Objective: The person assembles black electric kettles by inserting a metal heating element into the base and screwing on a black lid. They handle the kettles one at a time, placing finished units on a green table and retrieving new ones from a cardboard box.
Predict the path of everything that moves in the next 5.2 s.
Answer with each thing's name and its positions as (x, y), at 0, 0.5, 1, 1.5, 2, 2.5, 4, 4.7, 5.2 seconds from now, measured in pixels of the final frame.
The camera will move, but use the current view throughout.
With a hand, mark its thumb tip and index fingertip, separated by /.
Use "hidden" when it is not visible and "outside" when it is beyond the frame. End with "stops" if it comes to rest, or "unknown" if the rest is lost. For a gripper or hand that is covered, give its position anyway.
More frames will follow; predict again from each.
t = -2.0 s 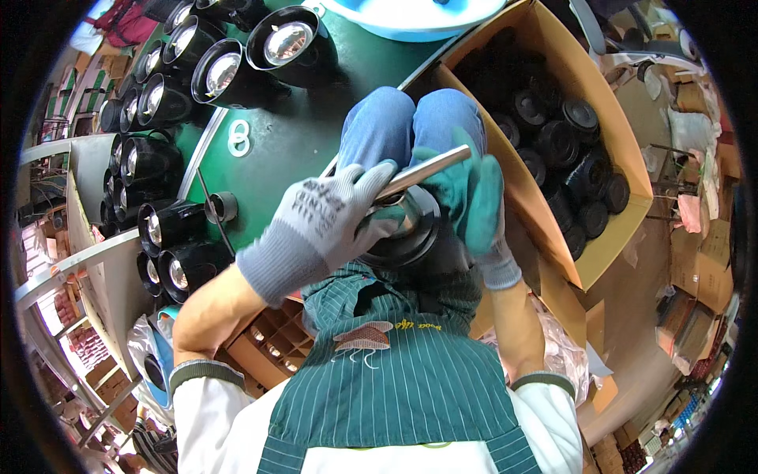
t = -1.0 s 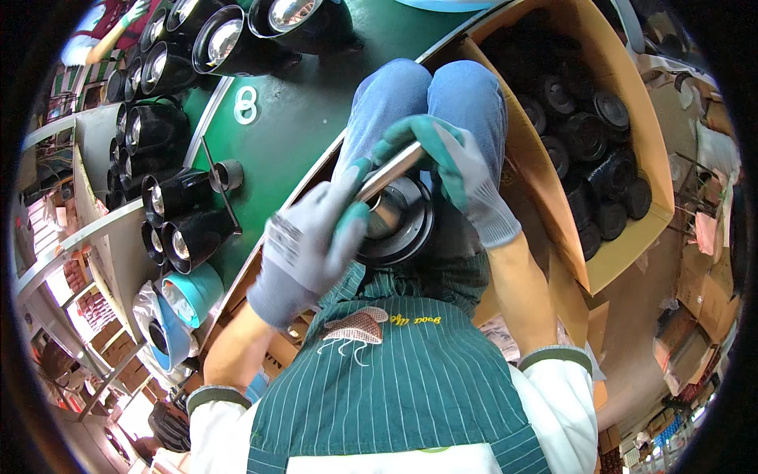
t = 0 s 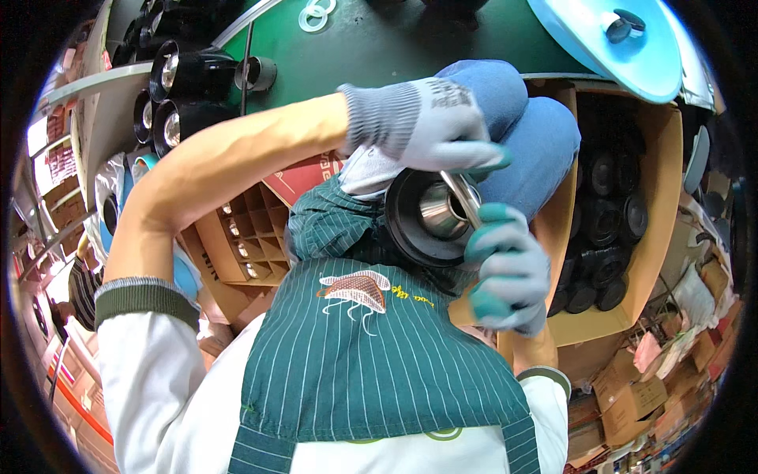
metal T-handle socket wrench: (456, 204) (473, 219) (457, 200) (418, 238) (444, 163) (464, 194) (295, 61) (298, 72) (300, 81)
black kettle: (424, 223) (424, 223) (424, 223) (424, 223) (424, 223) (424, 223) (427, 212) (413, 110) (491, 101)
black and white kettle lid: (618, 31) (618, 31) (618, 31) (618, 31) (618, 31) (618, 31) (618, 31) (618, 31) (632, 16)
left hand: (482, 163)/(454, 156) (557, 201)/(527, 180) (560, 207)/(587, 159) (471, 211)/(427, 171) (438, 218)/(406, 144) (439, 234)/(451, 173) (321, 79)/(299, 65) (397, 183)/(386, 27) (463, 151)/(440, 4)
right hand: (466, 314)/(483, 293) (412, 319)/(420, 315) (330, 315)/(360, 287) (561, 282)/(541, 205) (526, 108)/(473, 81) (543, 148)/(523, 171) (397, 268)/(445, 211) (618, 86)/(614, 81) (614, 8)/(626, 18)

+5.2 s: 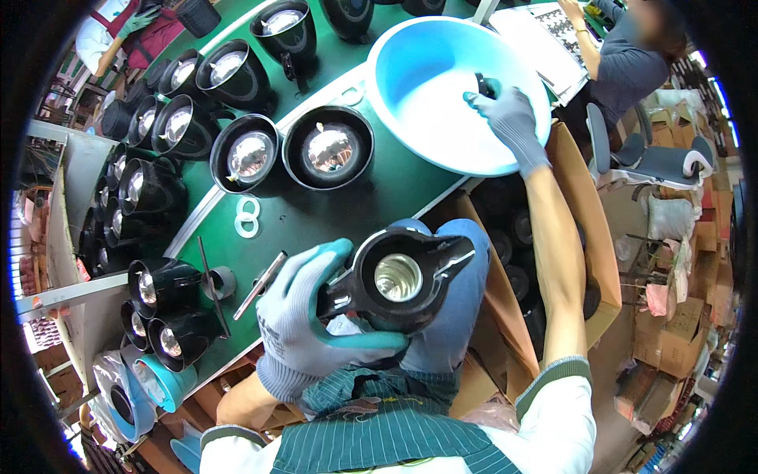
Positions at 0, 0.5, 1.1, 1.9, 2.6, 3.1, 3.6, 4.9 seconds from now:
black kettle: (400, 281) (448, 321) (429, 331) (432, 336) (410, 220) outside (258, 7) hidden
black and white kettle lid: (486, 88) (496, 332) (501, 362) (482, 362) outside hidden hidden hidden
left hand: (393, 338)/(339, 249) (436, 361)/(446, 294) (449, 384)/(483, 345) (448, 393)/(474, 363) (387, 296)/(320, 167) outside (260, 8)/(256, 10) unknown
right hand: (469, 97)/(481, 92) (496, 373)/(527, 324) (507, 379)/(497, 374) (503, 344)/(475, 366) (487, 332)/(442, 357) (470, 308)/(435, 323) (450, 319)/(418, 337) (501, 332)/(487, 305)

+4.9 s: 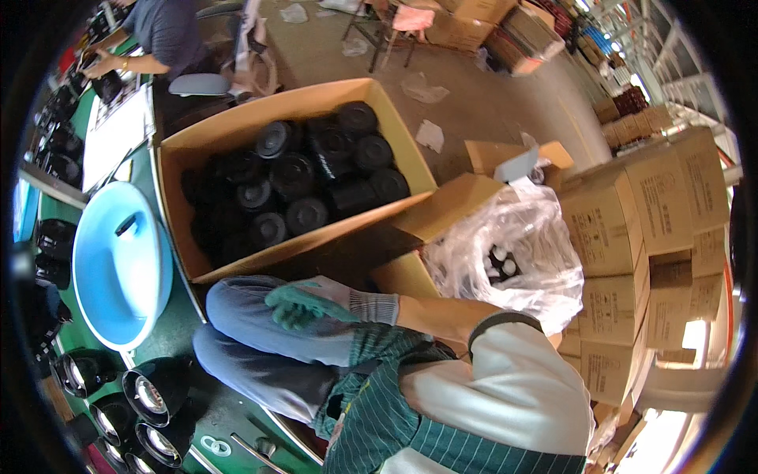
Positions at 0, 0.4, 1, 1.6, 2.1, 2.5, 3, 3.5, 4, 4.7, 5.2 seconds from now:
black kettle: hidden (234, 379) (249, 376) (249, 404) (284, 398) (305, 388) (281, 374) (277, 405) (275, 395) (269, 372) (272, 394)
round black kettle base cap: hidden hidden hidden hidden hidden hidden (217, 231) (265, 429) (290, 344) (287, 316) (281, 379)
right hand: (292, 295)/(270, 298) (344, 251)/(350, 199) (311, 389)/(283, 393) (272, 405)/(254, 388) (262, 201)/(266, 201) (261, 192)/(284, 160) (219, 259)/(198, 204) (331, 441)/(235, 439) (245, 356)/(233, 315) (253, 306)/(245, 316) (294, 399)/(216, 337)

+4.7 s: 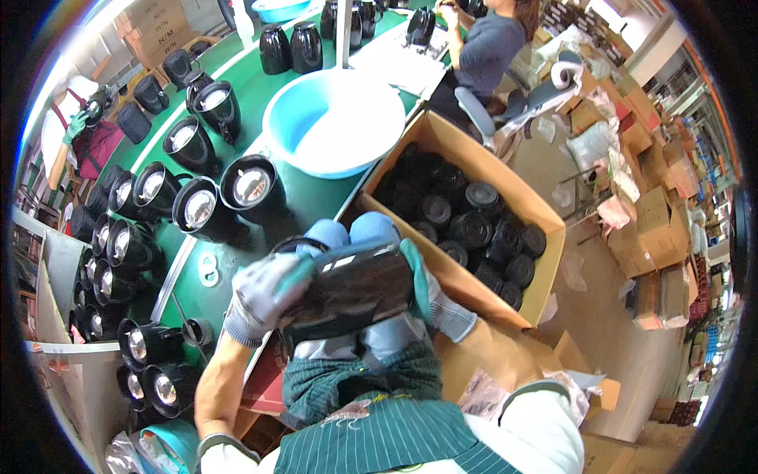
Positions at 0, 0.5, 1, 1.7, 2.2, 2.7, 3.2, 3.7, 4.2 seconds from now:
metal T-handle socket wrench: (229, 317) (229, 317) (229, 317) (229, 317) (282, 280) (361, 291) (351, 304) (337, 302) (352, 278)
black kettle: (347, 290) (340, 300) (336, 303) (382, 295) (361, 323) (355, 337) stops
round black kettle base cap: (409, 275) (414, 285) (403, 287) (384, 257) (352, 303) (376, 308) (344, 321) (334, 320) hidden
left hand: (303, 291)/(303, 267) (303, 286)/(303, 267) (293, 292)/(291, 276) (351, 354)/(353, 320) (284, 307)/(271, 276) (355, 313)/(337, 290) (342, 257)/(358, 261) (339, 262)/(349, 238) (427, 240)/(435, 230)
right hand: (404, 245)/(379, 245) (411, 302)/(402, 222) (407, 337)/(407, 256) (392, 279)/(373, 237) (401, 277)/(373, 251) (383, 243)/(357, 241) (402, 322)/(376, 327) (383, 367)/(371, 352) (309, 361)/(290, 337)

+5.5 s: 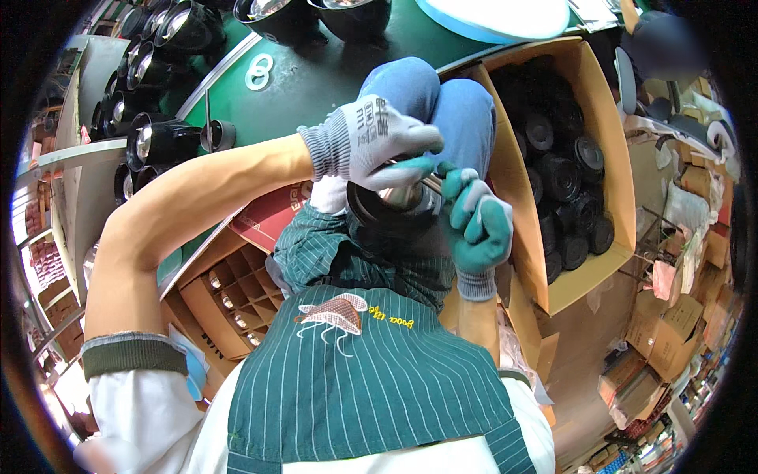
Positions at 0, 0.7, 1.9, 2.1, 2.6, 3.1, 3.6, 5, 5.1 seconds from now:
metal T-handle socket wrench: (420, 184) (404, 137) (252, 106) (252, 106) (252, 106) hidden hidden hidden hidden
black kettle: (393, 213) (398, 202) (415, 133) (375, 124) (323, 85) (313, 82) (313, 82) hidden hidden
round black kettle base cap: (391, 199) (394, 180) hidden hidden hidden hidden hidden hidden hidden
light blue plastic basin: (491, 17) (491, 17) (491, 17) (491, 17) outside (575, 13) outside (460, 393) (458, 393)
clear plastic bag of lids: (503, 359) (503, 359) (503, 359) (503, 359) (503, 359) (503, 359) (503, 359) (474, 352) (473, 351)
left hand: (422, 169)/(431, 149) (401, 111)/(416, 95) (362, 196)/(325, 87) (331, 165)/(292, 93) (323, 124)/(283, 98) (304, 127)/(238, 92) (519, 226)/(537, 222) (487, 317)/(485, 292) (485, 312)/(483, 288)
right hand: (487, 206)/(478, 236) (433, 237)/(493, 155) (442, 155)/(440, 131) (422, 152)/(418, 142) (516, 42)/(491, 49) (580, 126)/(567, 116) outside (414, 372)/(406, 397) (413, 371)/(406, 397)

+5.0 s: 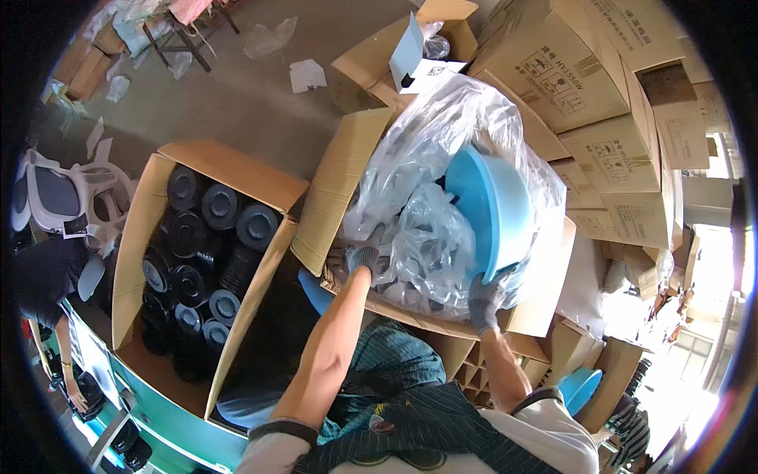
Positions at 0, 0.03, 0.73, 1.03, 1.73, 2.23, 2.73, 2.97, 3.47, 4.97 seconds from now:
light blue plastic basin: (488, 213) (489, 219) hidden hidden (491, 260) (501, 276) (546, 300) (556, 290) (537, 286) (532, 292)
clear plastic bag of lids: (432, 201) (433, 199) (488, 237) (482, 252) (465, 289) (418, 286) (432, 327) (420, 323) (390, 253) (386, 367)
left hand: (382, 227)/(361, 233) (379, 228)/(358, 233) (517, 328)/(522, 319) (443, 289)/(448, 267) (429, 323)/(430, 269) (383, 365)/(398, 349) (403, 420)/(415, 421) (368, 417)/(383, 410) (354, 308)/(353, 304) (424, 389)/(401, 378)
right hand: (481, 281)/(516, 270) (479, 285)/(514, 274) (483, 299)/(502, 287) (463, 278)/(455, 269) (480, 309)/(470, 302) (490, 317)/(477, 307) (520, 316)/(509, 300) (526, 303)/(514, 292) (512, 309)/(507, 301) (528, 314)/(519, 306)

